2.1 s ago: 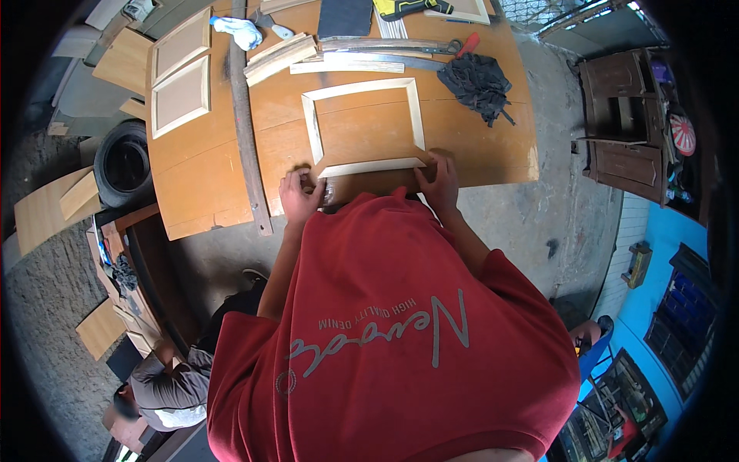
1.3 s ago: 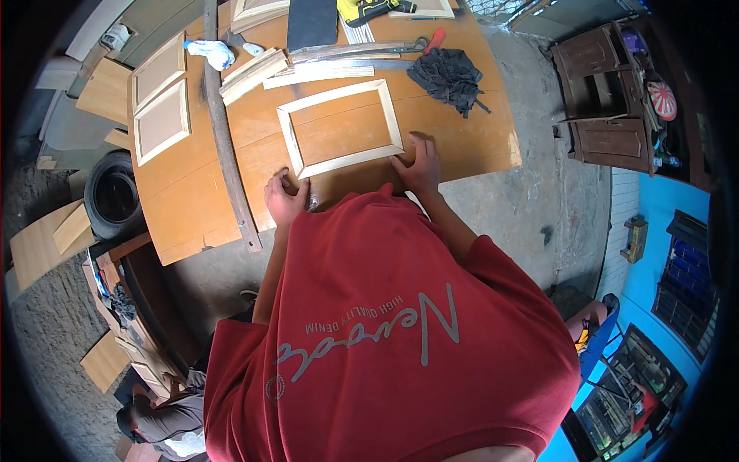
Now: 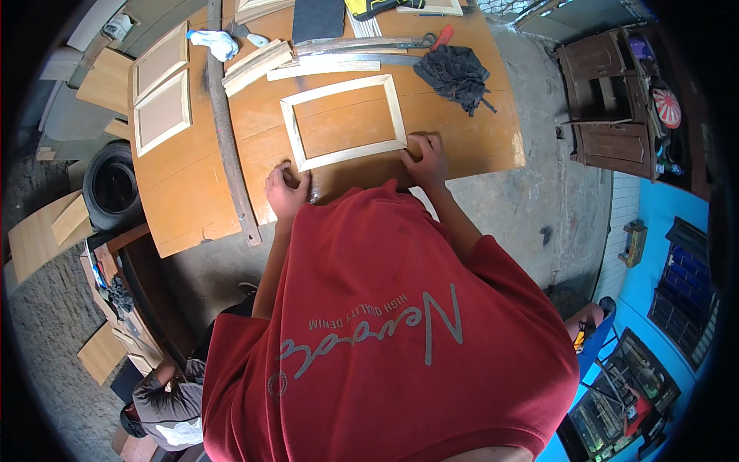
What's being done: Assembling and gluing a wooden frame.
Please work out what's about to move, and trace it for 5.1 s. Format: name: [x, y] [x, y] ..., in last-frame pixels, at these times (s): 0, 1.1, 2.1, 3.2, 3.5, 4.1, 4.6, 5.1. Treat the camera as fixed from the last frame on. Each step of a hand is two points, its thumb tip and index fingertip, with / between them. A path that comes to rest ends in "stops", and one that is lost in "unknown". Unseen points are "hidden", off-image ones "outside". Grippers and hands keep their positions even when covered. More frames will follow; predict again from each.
long mitred wooden strip: [352, 152] [353, 151] [351, 152] hidden hidden hidden hidden [293, 159]
assembled wooden frame with backing: [263, 7] [263, 7] [263, 7] outside outside outside outside outside
left hand: [307, 173]/[289, 164] [307, 173]/[289, 162] [308, 174]/[291, 165] [235, 195]/[231, 190] [228, 193]/[226, 189] [230, 202]/[228, 197] [225, 204]/[222, 198] [221, 179]/[219, 174]
right hand: [402, 152]/[411, 136] [403, 151]/[411, 136] [402, 154]/[412, 138] [264, 24]/[258, 22] [272, 24]/[267, 23] [274, 26]/[273, 24] [268, 23]/[265, 20] [263, 27]/[257, 24]

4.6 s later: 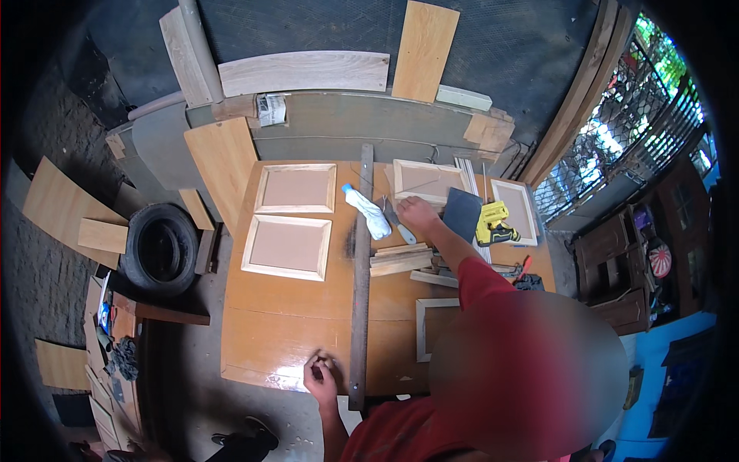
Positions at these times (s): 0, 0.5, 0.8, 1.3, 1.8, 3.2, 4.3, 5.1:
assembled wooden frame with backing: [428, 182] [425, 183] [429, 184] [425, 182] [449, 151] [284, 218] [293, 213] [293, 213]
rectangular backing board: hidden hidden [408, 204] [408, 204] [408, 204] [408, 204] [416, 195] [422, 198]
left hand: [320, 362]/[318, 356] [325, 338]/[323, 333] [328, 330]/[326, 324] [314, 342]/[312, 337] [322, 329]/[320, 323] [331, 287]/[307, 270] [309, 284]/[287, 273] [300, 290]/[280, 282]
right hand: [404, 213]/[402, 210] [405, 219]/[401, 213] [409, 212]/[410, 197] [419, 205]/[416, 198] [442, 178]/[445, 167] [293, 250]/[287, 237] [406, 220]/[412, 201] [397, 226]/[398, 211]

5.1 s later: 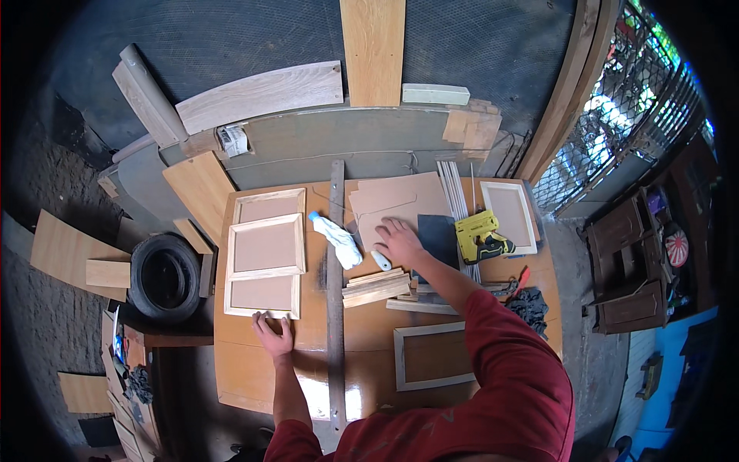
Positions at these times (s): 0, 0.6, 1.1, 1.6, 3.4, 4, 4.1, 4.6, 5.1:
rectangular backing board: [393, 222] [391, 220] [392, 231] [397, 242] [438, 352] [436, 348] [436, 350] [438, 351] [384, 351]
left hand: [283, 320]/[264, 313] [287, 318]/[269, 313] [286, 315]/[272, 311] [284, 313]/[271, 308] [401, 381]/[382, 362] [395, 380]/[382, 360] [394, 381]/[382, 361] [394, 382]/[383, 363] [343, 383]/[329, 372]
right hand: [376, 247]/[377, 230] [370, 253]/[377, 230] [372, 245]/[373, 239] [356, 246]/[355, 245] [467, 360]/[476, 340] [466, 363]/[475, 349] [465, 365]/[474, 350] [466, 373]/[477, 352] [463, 356]/[477, 344]

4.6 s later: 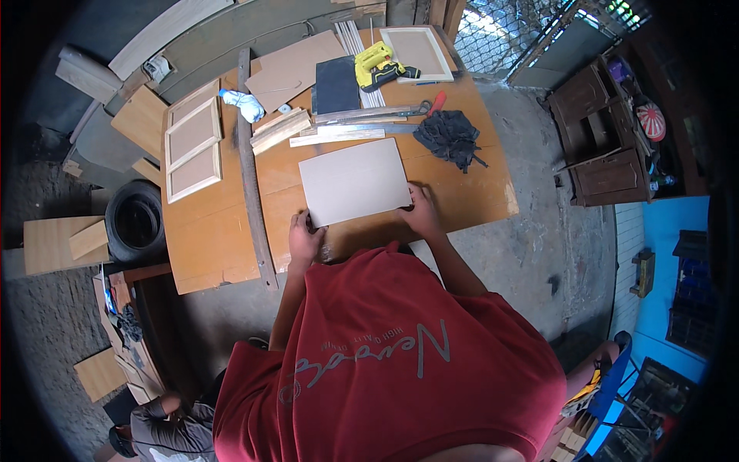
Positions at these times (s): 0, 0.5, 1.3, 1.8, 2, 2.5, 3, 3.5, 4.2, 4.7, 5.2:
long mitred wooden strip: [361, 214] [361, 214] [359, 205] [439, 112] [427, 130] [412, 158] [370, 211] [369, 221] [381, 217] stops
short mitred wooden strip: hidden [397, 167] [383, 189] [460, 135] [450, 151] [427, 178] [398, 203] [398, 206] [428, 187] [424, 172] [419, 172]
rectangular backing board: [356, 181] [304, 194] [246, 221] [351, 191] [375, 194] [377, 190] [369, 183] stops
left hand: [325, 229]/[309, 209] [276, 240]/[264, 233] [245, 267]/[232, 266] [314, 232]/[302, 226] [343, 228]/[327, 221] [356, 231]/[328, 209] [345, 233]/[321, 217] [342, 235]/[336, 225] [341, 235]/[337, 223] [349, 231]/[349, 214] unknown
right hand: [400, 210]/[407, 185] [394, 193]/[407, 179] [394, 206]/[400, 194] [447, 151]/[453, 151] [441, 165]/[447, 165] [422, 191]/[430, 191] [408, 213]/[411, 203] [407, 213]/[411, 204] [428, 205]/[433, 198] [424, 190]/[426, 187] [418, 189]/[426, 185]

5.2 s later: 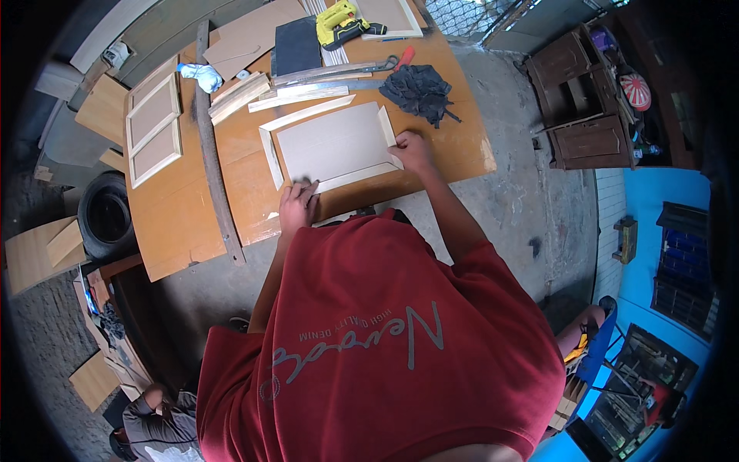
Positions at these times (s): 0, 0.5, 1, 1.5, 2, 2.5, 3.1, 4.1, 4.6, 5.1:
right hand: [388, 149]/[396, 144] [383, 147]/[393, 142] [383, 148]/[392, 142] [384, 149]/[393, 144] [393, 175]/[393, 159] [397, 172]/[393, 162] [398, 171]/[395, 163] [395, 170]/[394, 157] [393, 165]/[394, 154] [372, 117]/[385, 109]

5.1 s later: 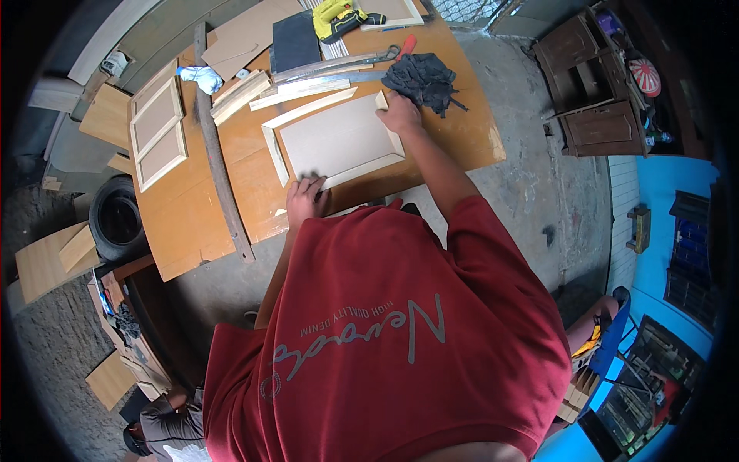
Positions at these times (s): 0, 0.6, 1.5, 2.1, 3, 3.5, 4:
right hand: [374, 107]/[387, 99] [410, 141]/[417, 132] [388, 140]/[396, 135] [392, 146]/[402, 142] [403, 162]/[404, 151] [405, 163]/[400, 147] [403, 164]/[395, 142]

